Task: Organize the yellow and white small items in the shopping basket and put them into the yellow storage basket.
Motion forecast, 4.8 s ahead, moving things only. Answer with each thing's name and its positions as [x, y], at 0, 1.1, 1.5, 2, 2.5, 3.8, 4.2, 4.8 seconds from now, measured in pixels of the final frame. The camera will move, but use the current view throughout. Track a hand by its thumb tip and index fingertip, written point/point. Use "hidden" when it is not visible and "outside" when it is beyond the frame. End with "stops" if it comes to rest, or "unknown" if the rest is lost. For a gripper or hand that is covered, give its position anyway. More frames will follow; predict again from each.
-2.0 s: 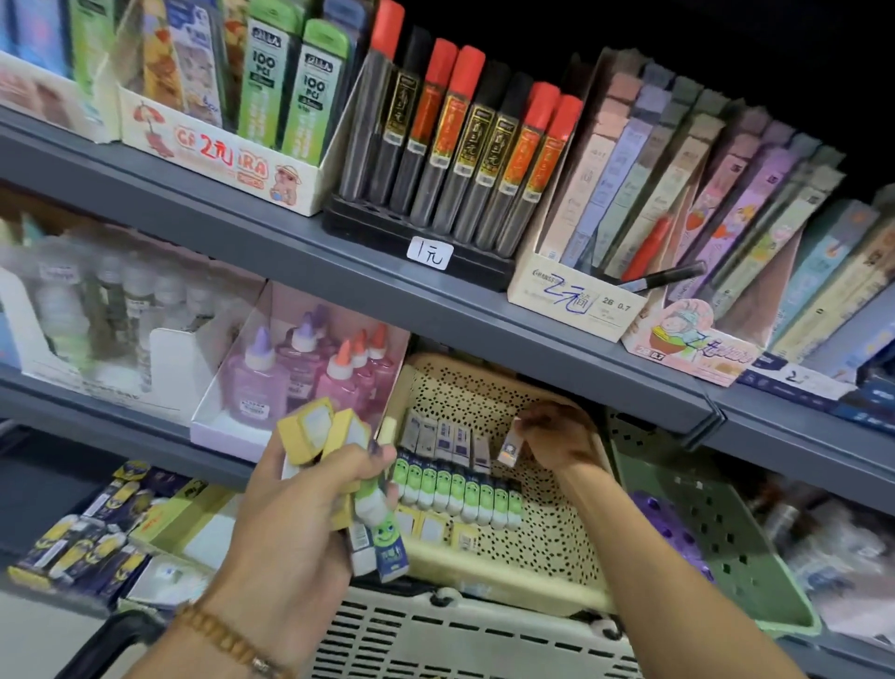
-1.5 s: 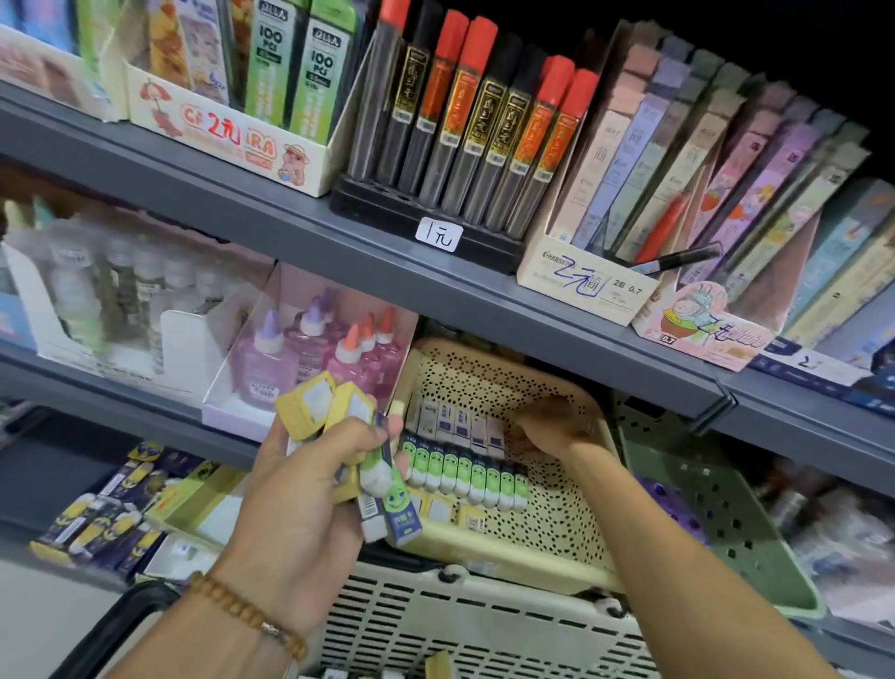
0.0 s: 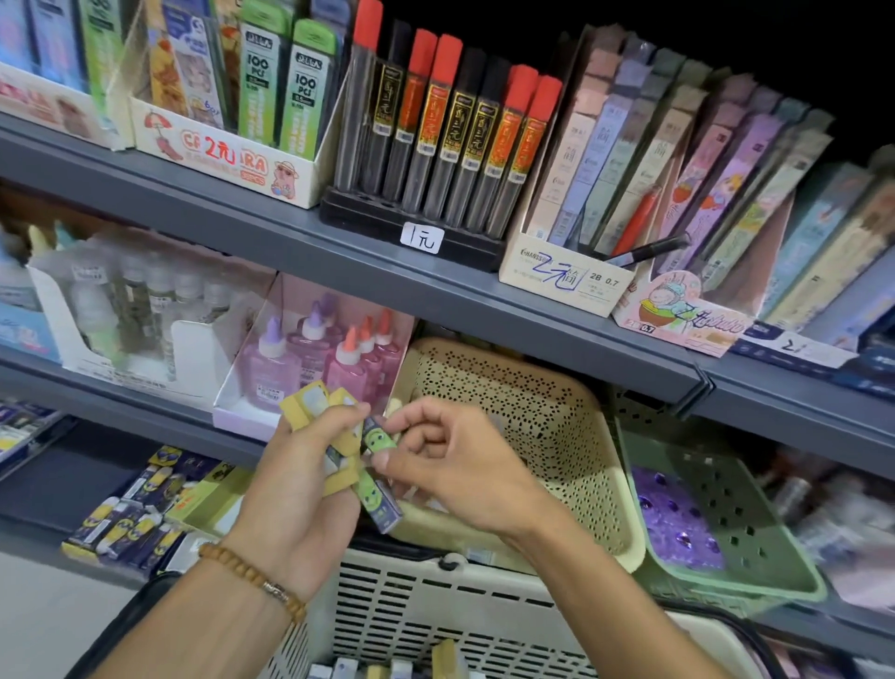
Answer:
green and white eraser: [375, 500] [379, 473] [463, 422] [444, 460] hidden hidden hidden hidden
yellow eraser: [344, 412] [335, 397] [357, 415] [383, 426] [414, 427] hidden hidden hidden
yellow eraser: [306, 406] [289, 393] [318, 400] [351, 398] [375, 398] [513, 517] stops
yellow eraser: [341, 477] [335, 461] [346, 474] [354, 478] [360, 496] [372, 498] [382, 496] [390, 490]
left hand: [382, 406]/[370, 386] [363, 397]/[336, 385] [378, 400]/[360, 391] [391, 408]/[393, 401] [397, 384]/[423, 405] [410, 426]/[428, 398] [418, 430]/[432, 398] [413, 423]/[424, 386]
right hand: [368, 461]/[381, 435] [401, 437]/[407, 464] [477, 421]/[477, 418] [446, 438]/[443, 431] [402, 426]/[403, 414] [508, 521]/[509, 511] [524, 480]/[517, 463] [508, 450]/[507, 449]

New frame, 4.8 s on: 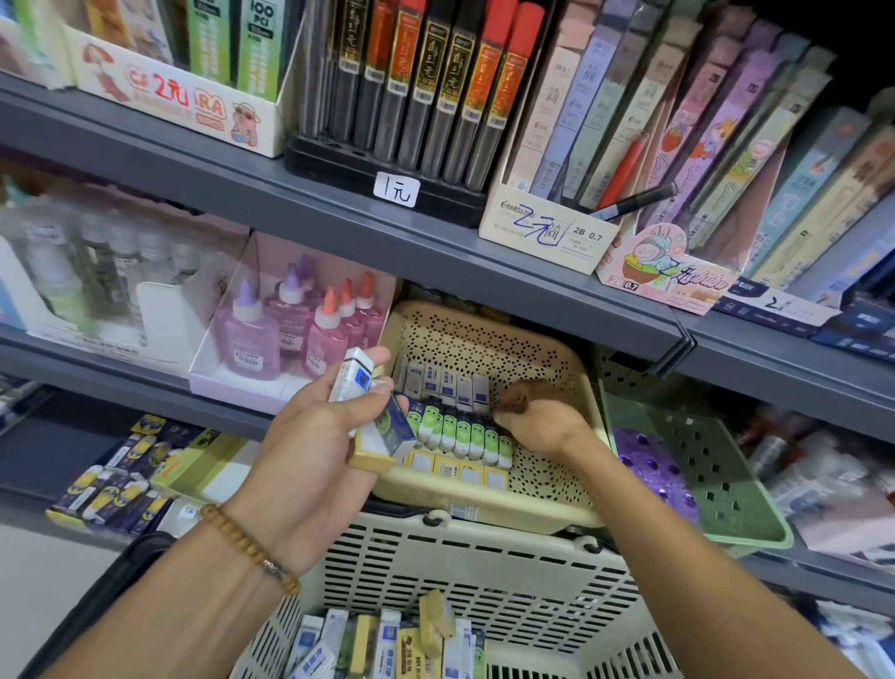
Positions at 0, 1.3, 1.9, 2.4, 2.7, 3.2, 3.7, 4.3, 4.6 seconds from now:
white eraser with blue label: [352, 378] [375, 393] [435, 363] [403, 372] hidden hidden hidden hidden hidden
yellow eraser: [369, 451] [350, 464] [362, 400] [366, 404] [391, 418] [454, 457] [424, 459] hidden hidden
left hand: [392, 384]/[402, 348] [387, 396]/[410, 386] [367, 398]/[363, 363] [376, 396]/[371, 386] [406, 408]/[400, 398] [415, 482]/[395, 437] [413, 483]/[381, 437] [395, 668]/[370, 589] outside/[421, 617]
right hand: [493, 412]/[492, 412] [419, 349]/[407, 367] [448, 350]/[447, 355] [423, 333]/[418, 341] [388, 393]/[379, 393] [460, 439]/[453, 442] [414, 426]/[408, 439] [504, 604]/[491, 622] [485, 634]/[479, 657]

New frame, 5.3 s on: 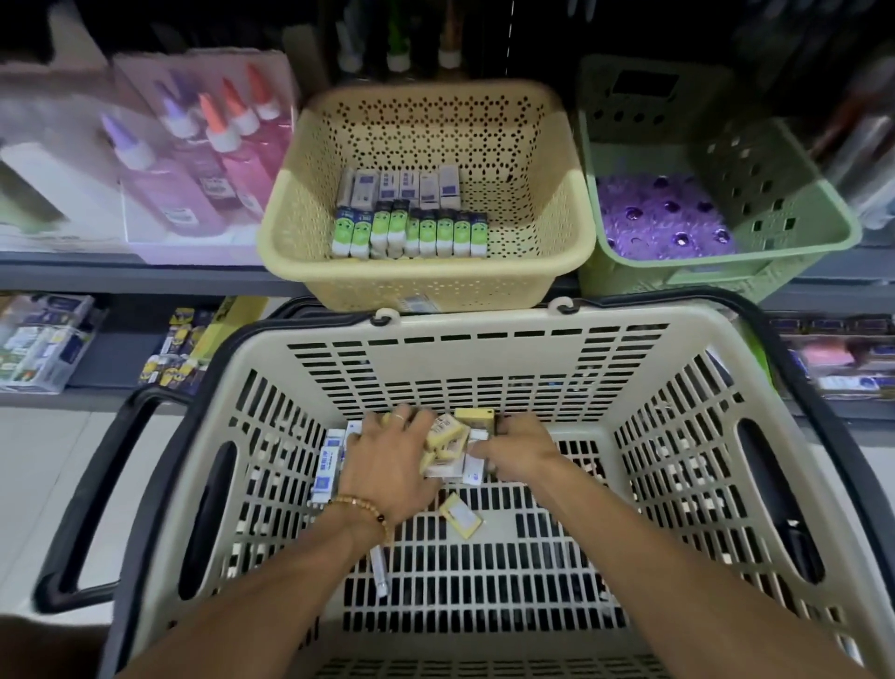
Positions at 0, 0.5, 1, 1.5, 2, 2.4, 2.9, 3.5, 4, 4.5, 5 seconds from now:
bunch of yellow and white erasers: [427, 445] [399, 421] [312, 393] [200, 230] [178, 215] [153, 199] [113, 186] [198, 215] [144, 197] [143, 200] [155, 200]
small bunch of white erasers: [477, 456] [488, 434] [443, 373] [439, 190] [449, 225] [421, 164] [416, 178] [396, 181] [410, 181] stops
yellow eraser: hidden [391, 399] [289, 339] [153, 168] [129, 149] [103, 140] [65, 128] [154, 160] [95, 140] [97, 141] [108, 140]
white eraser with blue label: hidden hidden [319, 375] [199, 209] [176, 192] [151, 178] [115, 164] [200, 194] [144, 174] [144, 175] [152, 175]
left hand: [438, 477]/[430, 419] [423, 449]/[404, 400] [362, 435]/[348, 373] [238, 246]/[261, 205] [215, 227]/[246, 186] [195, 204]/[216, 164] [156, 176]/[190, 139] [256, 220]/[234, 180] [170, 199]/[217, 170] [175, 203]/[215, 169] [214, 229]/[222, 166]
right hand: [467, 453]/[469, 444] [481, 429]/[472, 417] [420, 368]/[418, 339] [438, 181]/[435, 173] [445, 217]/[453, 235] [407, 164]/[401, 148] [416, 145]/[416, 148] [398, 181]/[422, 192] [429, 187]/[449, 189] [416, 171]/[430, 188] [426, 222]/[431, 199]

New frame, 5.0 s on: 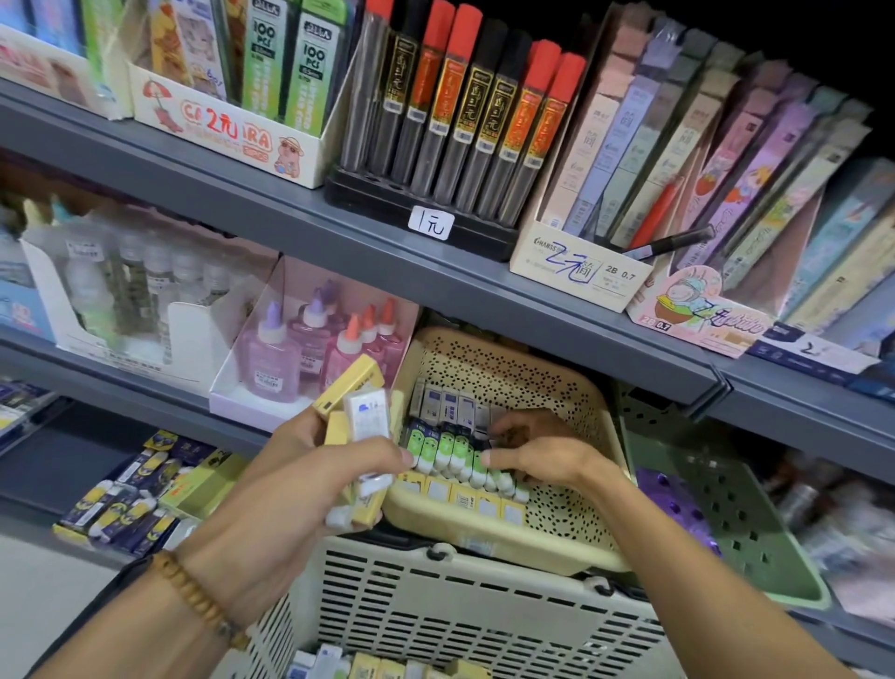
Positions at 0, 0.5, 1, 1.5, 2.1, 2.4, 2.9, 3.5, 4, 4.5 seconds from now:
bunch of yellow and white erasers: [361, 440] [362, 443] [390, 497] [365, 483] [364, 480] [362, 480] [361, 460] [370, 473] [369, 459] [359, 446]
yellow eraser: [348, 385] [348, 386] [391, 421] [445, 484] hidden hidden hidden hidden hidden hidden
yellow eraser: hidden hidden hidden [400, 439] [396, 425] [434, 409] hidden hidden hidden hidden
yellow eraser: hidden hidden [413, 565] [396, 524] [400, 521] [403, 506] [411, 463] [490, 431] [495, 501] hidden
white eraser with blue label: hidden hidden hidden hidden [374, 525] [376, 513] [384, 471] [400, 495] [402, 475] [480, 423]
white eraser with blue label: [368, 420] [367, 423] [394, 461] [355, 427] [354, 426] [346, 422] [312, 407] [337, 421] [327, 411] [356, 419]
green and white eraser: hidden hidden hidden hidden hidden hidden [360, 487] [379, 501] [381, 479] [369, 497]
left hand: [429, 500]/[406, 415] [428, 511]/[414, 418] [437, 550]/[450, 483] [412, 522]/[428, 447] [408, 482]/[430, 414] [405, 480]/[429, 428] [380, 438]/[408, 394] [400, 456]/[417, 410] [393, 429]/[407, 393] [413, 456]/[409, 416]
right hand: [482, 456]/[486, 434] [480, 445]/[478, 432] [397, 434]/[387, 418] [453, 470]/[452, 473] [395, 418]/[408, 439] [444, 404]/[448, 401] [458, 422]/[460, 453] [488, 423]/[482, 416] [484, 459]/[481, 480] [485, 443]/[475, 385]

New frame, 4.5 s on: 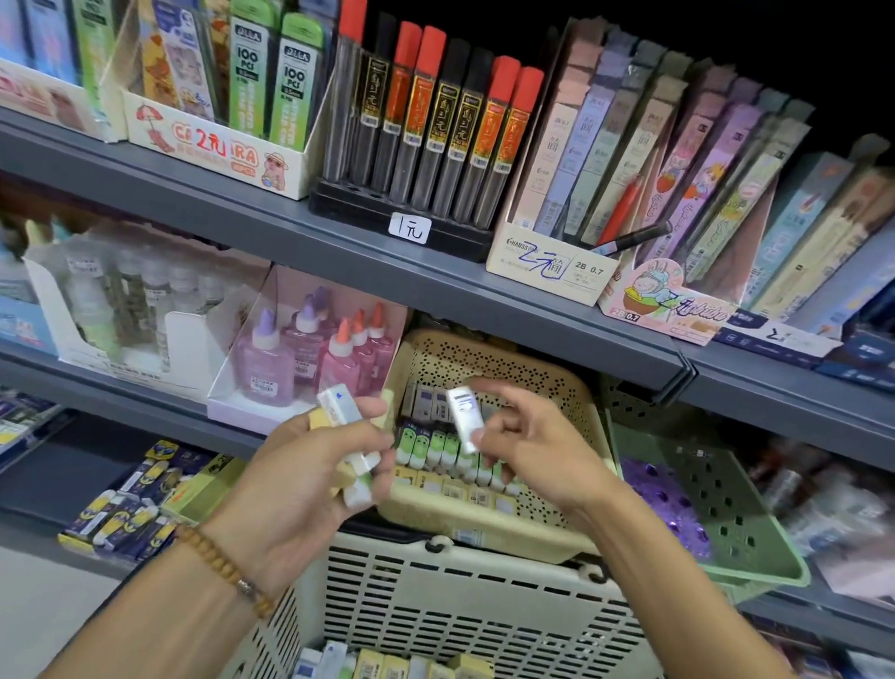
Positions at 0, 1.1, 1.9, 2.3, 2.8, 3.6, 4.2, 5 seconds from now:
bunch of yellow and white erasers: [347, 441] [394, 482] [387, 460] [379, 469] [388, 447] [409, 470] [392, 439] [431, 443]
white eraser with blue label: [344, 416] [472, 413] hidden hidden hidden hidden hidden hidden
green and white eraser: [358, 489] [408, 502] [417, 434] [493, 429] hidden hidden hidden hidden
yellow eraser: hidden hidden [381, 445] [392, 463] [412, 438] [518, 452] [506, 501] [506, 501]
left hand: [398, 448]/[395, 412] [439, 434]/[445, 458] [425, 468]/[428, 427] [411, 439]/[427, 420] [422, 436]/[431, 422] [427, 463]/[437, 434] [411, 422]/[417, 419] [394, 445]/[383, 419]
right hand: [471, 438]/[460, 382] [486, 394]/[478, 394] [446, 402]/[429, 392] [502, 415]/[495, 404] [465, 397]/[461, 406] [521, 437]/[515, 433] [486, 442]/[486, 450] [435, 425]/[428, 430]

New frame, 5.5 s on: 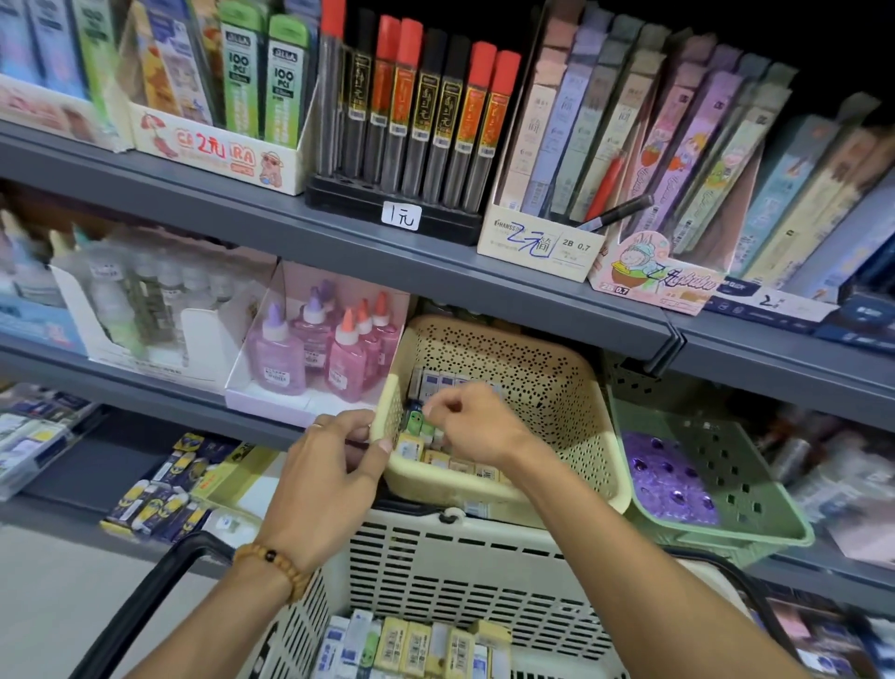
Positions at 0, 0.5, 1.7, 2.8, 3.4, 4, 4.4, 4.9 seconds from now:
bunch of yellow, white and green erasers: [400, 645] [400, 645] outside [452, 645] [365, 440] [356, 426] [363, 417] [374, 419]
small bunch of yellow erasers: [468, 650] [468, 650] [489, 660] [547, 636] [497, 434] [472, 447] [509, 433] [488, 465]
left hand: [386, 437]/[389, 417] [436, 672]/[421, 609] outside/[463, 651] [497, 673]/[498, 595] [387, 439]/[384, 371] [379, 415]/[367, 365] [376, 400]/[369, 351] [388, 402]/[381, 354]
right hand: [431, 405]/[415, 423] [526, 589]/[520, 621] outside/[475, 668] [525, 599]/[505, 591] [496, 418]/[488, 427] [448, 461]/[456, 450] [506, 427]/[489, 419] [478, 439]/[474, 444]

